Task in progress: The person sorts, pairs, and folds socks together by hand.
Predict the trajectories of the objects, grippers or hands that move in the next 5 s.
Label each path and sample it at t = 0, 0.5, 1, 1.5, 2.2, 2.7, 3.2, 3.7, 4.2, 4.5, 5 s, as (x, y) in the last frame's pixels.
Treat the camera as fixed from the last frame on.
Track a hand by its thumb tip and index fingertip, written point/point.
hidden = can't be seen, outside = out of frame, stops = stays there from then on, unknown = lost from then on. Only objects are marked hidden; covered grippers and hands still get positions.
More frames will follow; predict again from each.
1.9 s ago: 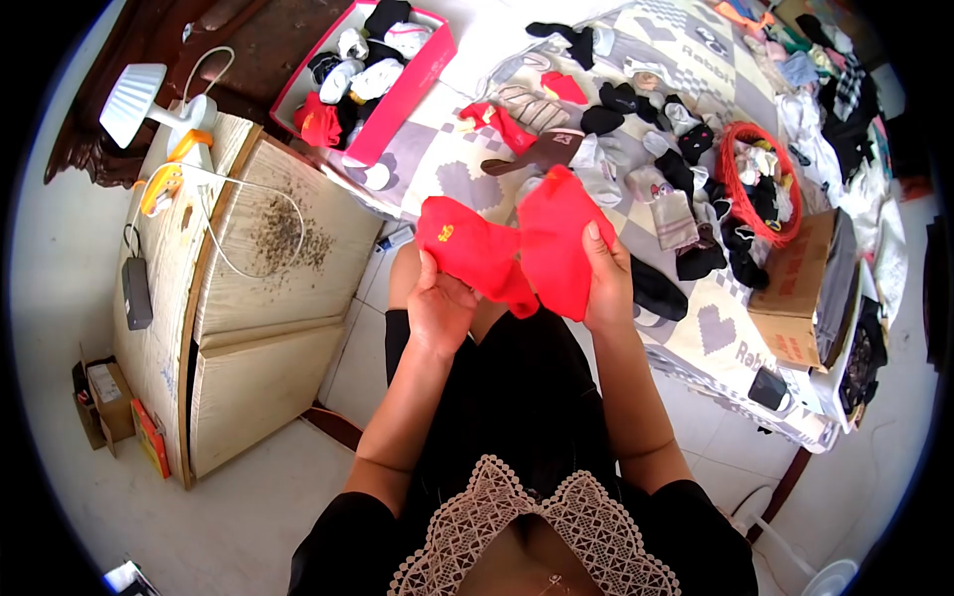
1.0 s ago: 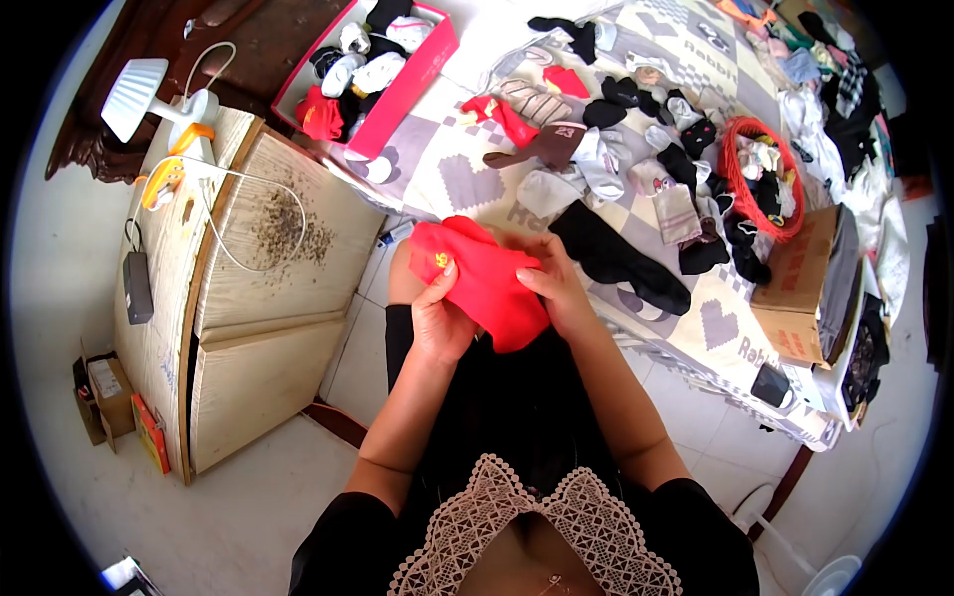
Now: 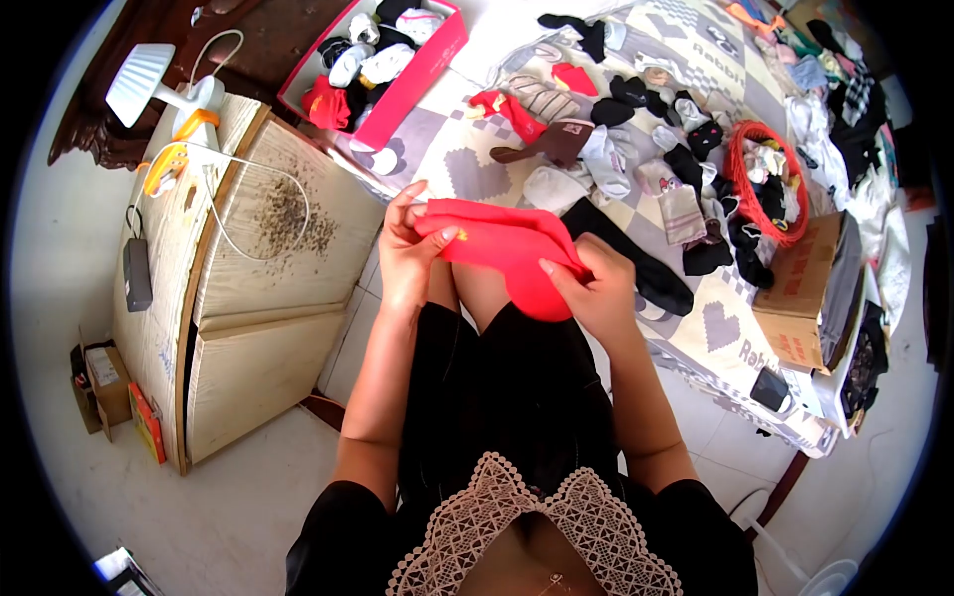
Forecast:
red sock with gold emblem: (499, 256) (494, 285) (492, 283) (499, 288) (510, 293) (518, 304) (524, 299) (493, 277) (497, 272) stops
red sock with gold emblem: (504, 223) (498, 285) (496, 283) (503, 288) (512, 293) (520, 304) (527, 299) (496, 276) (499, 271) stops
left hand: (450, 226)/(425, 188) (440, 238)/(436, 227) (471, 244)/(458, 244) (475, 253)/(462, 246) (482, 254)/(479, 221) (517, 289)/(519, 251) (517, 310)/(522, 270) (521, 349)/(531, 314) (515, 333)/(507, 338) (514, 333)/(505, 331) (513, 333)/(512, 316)
right hand: (551, 264)/(559, 247) (514, 362)/(516, 356) (535, 309)/(548, 294) (531, 330)/(547, 320) (544, 341)/(544, 325) (555, 314)/(562, 314) (564, 325)/(571, 310) (558, 334)/(544, 324) (533, 302)/(534, 299) (532, 299)/(540, 292) (529, 335)/(525, 312)

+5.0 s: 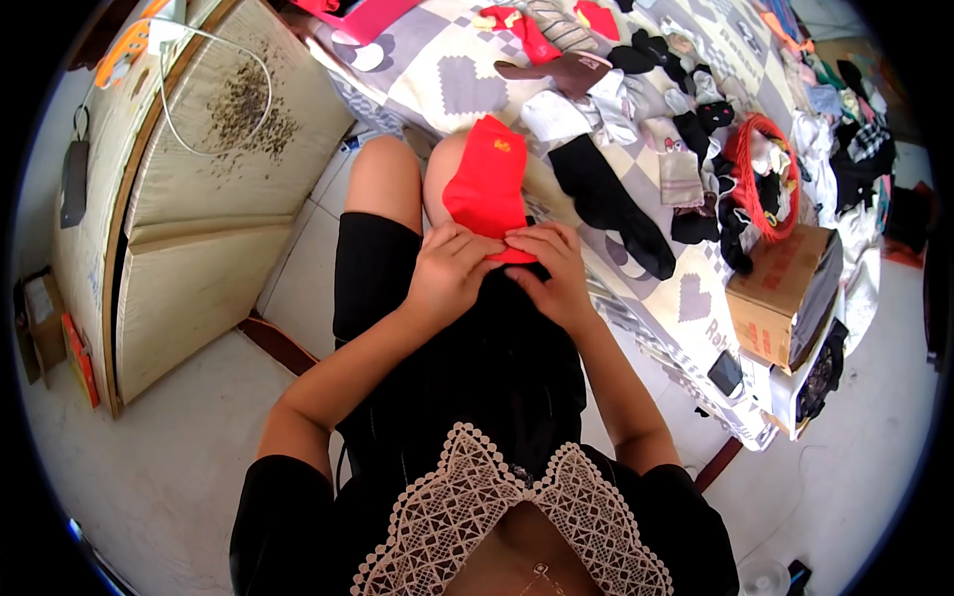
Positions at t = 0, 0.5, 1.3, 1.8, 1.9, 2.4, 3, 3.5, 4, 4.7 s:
red sock with gold emblem: (487, 186) (495, 186) (499, 179) (495, 194) (496, 194) (490, 201) (501, 186) (500, 212) (497, 223) (488, 222)
red sock with gold emblem: (490, 186) (498, 186) (502, 179) (496, 200) (498, 199) (491, 203) (501, 186) (500, 212) (497, 223) (485, 212)
left hand: (494, 264)/(497, 244) (497, 260)/(496, 237) (485, 227)/(490, 198) (484, 221)/(472, 203) (499, 219)/(484, 186) (477, 199)/(465, 196) (487, 180)/(489, 163) (483, 236)/(489, 193) (494, 239)/(485, 199) (461, 215)/(485, 188)
right hand: (513, 269)/(513, 242) (520, 220)/(515, 212) (511, 202)/(511, 205) (506, 232)/(509, 205) (509, 213)/(509, 195) (506, 215)/(515, 186) (512, 177)/(512, 174) (488, 235)/(517, 199) (489, 248)/(520, 203) (551, 194)/(515, 195)

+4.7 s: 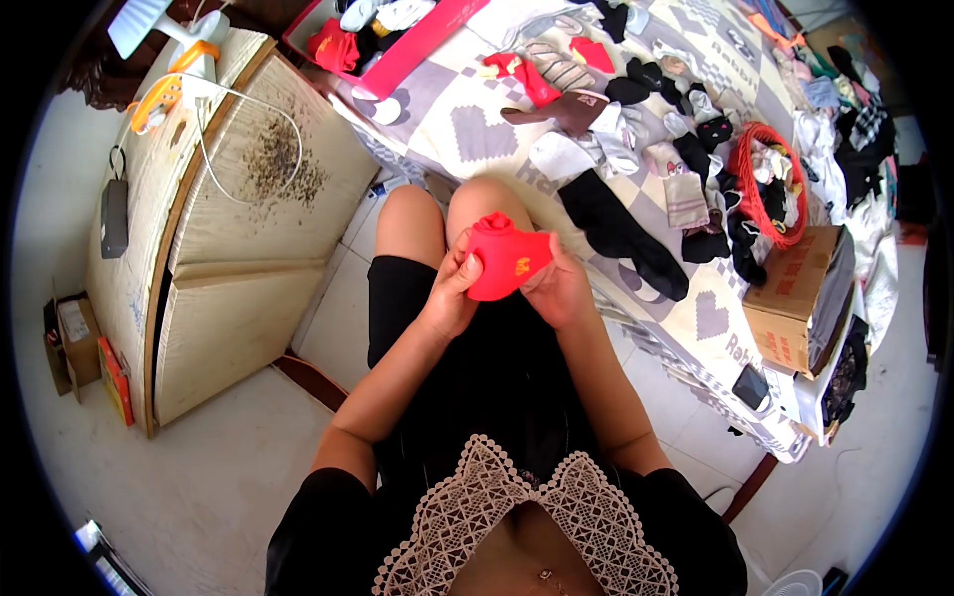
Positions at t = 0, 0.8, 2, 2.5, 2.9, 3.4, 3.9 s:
red sock with gold emblem: (502, 259) (502, 239) (352, 30) stops
red sock with gold emblem: (499, 250) (502, 239) (352, 30) stops
red sock with yellow heel and toe: (592, 54) (592, 54) (592, 54) (592, 54) (592, 54) (583, 55) (656, 179)
left hand: (475, 254)/(497, 229) (497, 255)/(472, 230) (373, 55)/(358, 36) (511, 102)/(520, 91) (517, 103)/(515, 96) (511, 98)/(520, 78) (515, 100)/(511, 93)
right hand: (556, 230)/(524, 233) (480, 277)/(478, 270) (463, 277)/(461, 269) (478, 256)/(472, 251) (576, 171)/(571, 166) (587, 73)/(589, 62) (676, 161)/(665, 161)

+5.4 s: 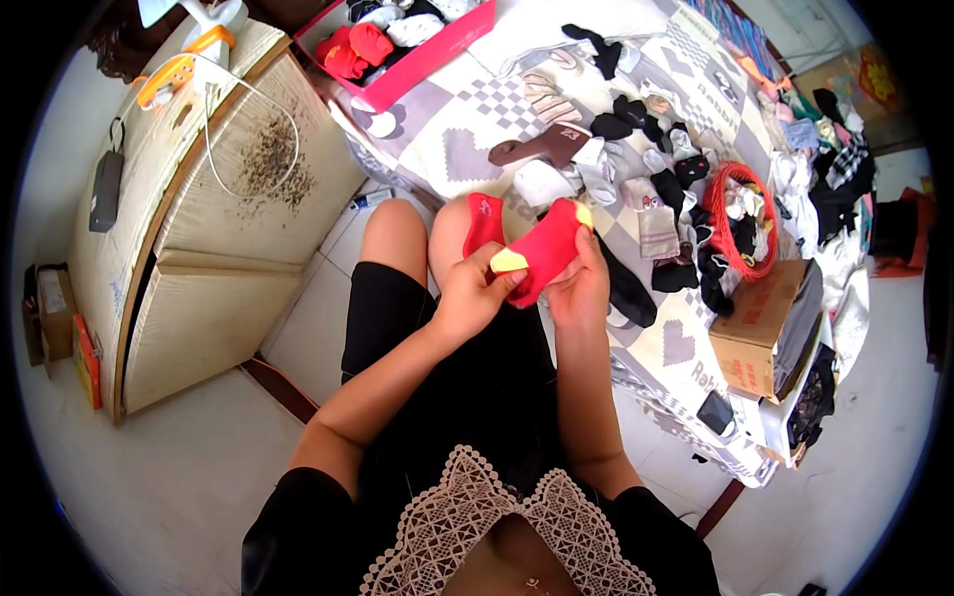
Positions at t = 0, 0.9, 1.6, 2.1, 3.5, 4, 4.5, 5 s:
red sock with yellow heel and toe: (483, 223) (483, 223) (483, 223) (483, 223) (483, 223) (481, 251) (487, 268) (441, 258)
red sock with yellow heel and toe: (543, 250) (511, 304) (618, 336) (648, 334) (606, 283) (572, 282) (565, 251) (498, 328)
left hand: (519, 271)/(512, 252) (493, 345)/(504, 338) (594, 355)/(602, 347) (629, 352)/(632, 345) (509, 316)/(510, 317) (478, 271)/(464, 250) (477, 281)/(467, 276) (435, 258)/(419, 244)
right hand: (584, 226)/(572, 215) (636, 280)/(638, 279) (725, 389)/(705, 417) (721, 398)/(705, 427) (641, 257)/(620, 239) (602, 256)/(570, 240) (584, 219)/(559, 204) (519, 253)/(540, 234)

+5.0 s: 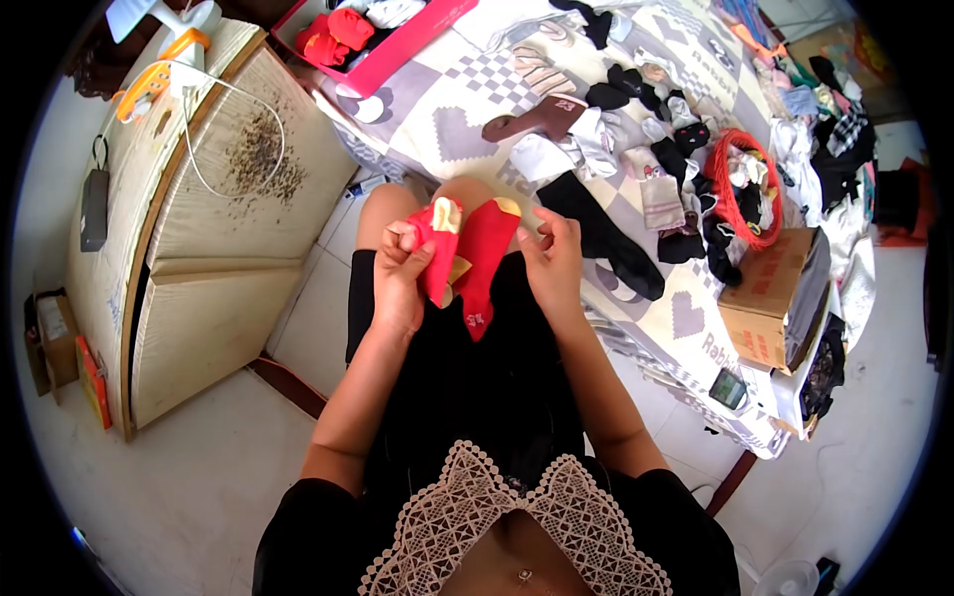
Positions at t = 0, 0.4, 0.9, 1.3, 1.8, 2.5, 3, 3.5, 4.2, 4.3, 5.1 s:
red sock with yellow heel and toe: (438, 241) (518, 250) (583, 209) (535, 221) (541, 230) (553, 215) (519, 221) (525, 232) (535, 230) (515, 243) (461, 214)
left hand: (432, 242)/(415, 229) (495, 278)/(485, 254) (470, 230)/(455, 221) (537, 223)/(538, 220) (529, 229)/(543, 211) (530, 241)/(510, 217) (525, 203)/(488, 185) (518, 224)/(513, 197) (497, 186)/(524, 184) (500, 188)/(502, 196) (424, 170)/(431, 170)
right hand: (520, 230)/(541, 209) (549, 208)/(524, 199) (617, 199)/(612, 178) (543, 246)/(545, 215) (585, 207)/(570, 200) (563, 197)/(584, 186) (513, 260)/(535, 221) (544, 217)/(542, 204) (564, 228)/(529, 202) (549, 239)/(515, 217) (615, 180)/(609, 192)

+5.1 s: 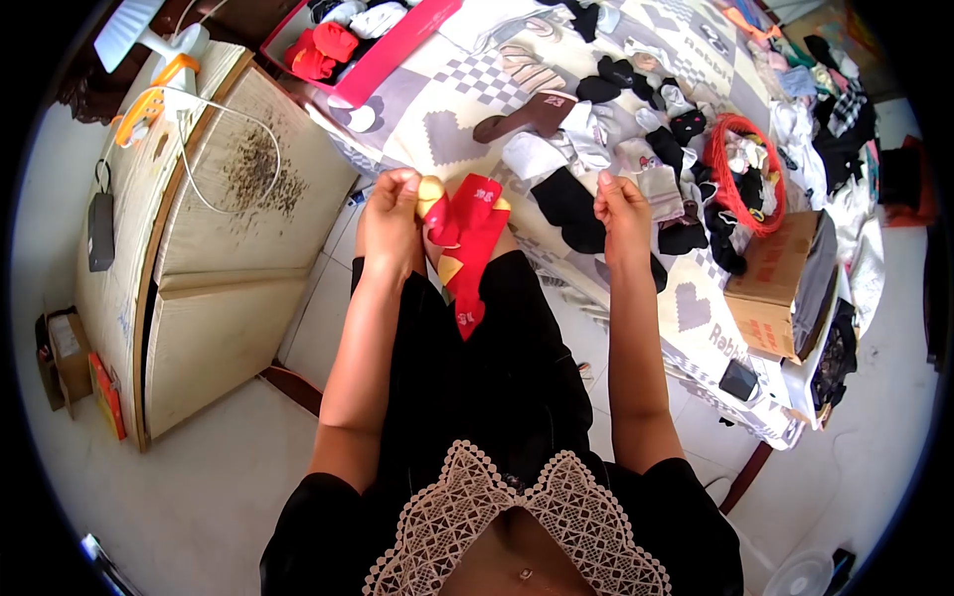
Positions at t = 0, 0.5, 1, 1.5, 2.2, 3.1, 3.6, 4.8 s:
red sock with yellow heel and toe: (452, 218) (474, 154) (473, 226) (492, 228) (506, 228) (506, 245) (470, 254) (478, 257)
red sock with yellow heel and toe: (465, 280) (467, 263) (461, 305) (461, 305) (461, 305) (461, 305) (461, 305) (456, 258)
left hand: (411, 176)/(418, 176) (450, 187)/(446, 172) (469, 285)/(477, 278) (432, 279)/(434, 257) (453, 189)/(455, 175) (460, 285)/(445, 279) (448, 290)/(433, 285) (461, 286)/(441, 287)
right hand: (604, 174)/(600, 186) (486, 230)/(504, 216) (484, 219)/(500, 230) (529, 194)/(519, 175) (482, 305)/(479, 296) (543, 201)/(541, 200) (508, 217)/(513, 193) (477, 194)/(489, 187)

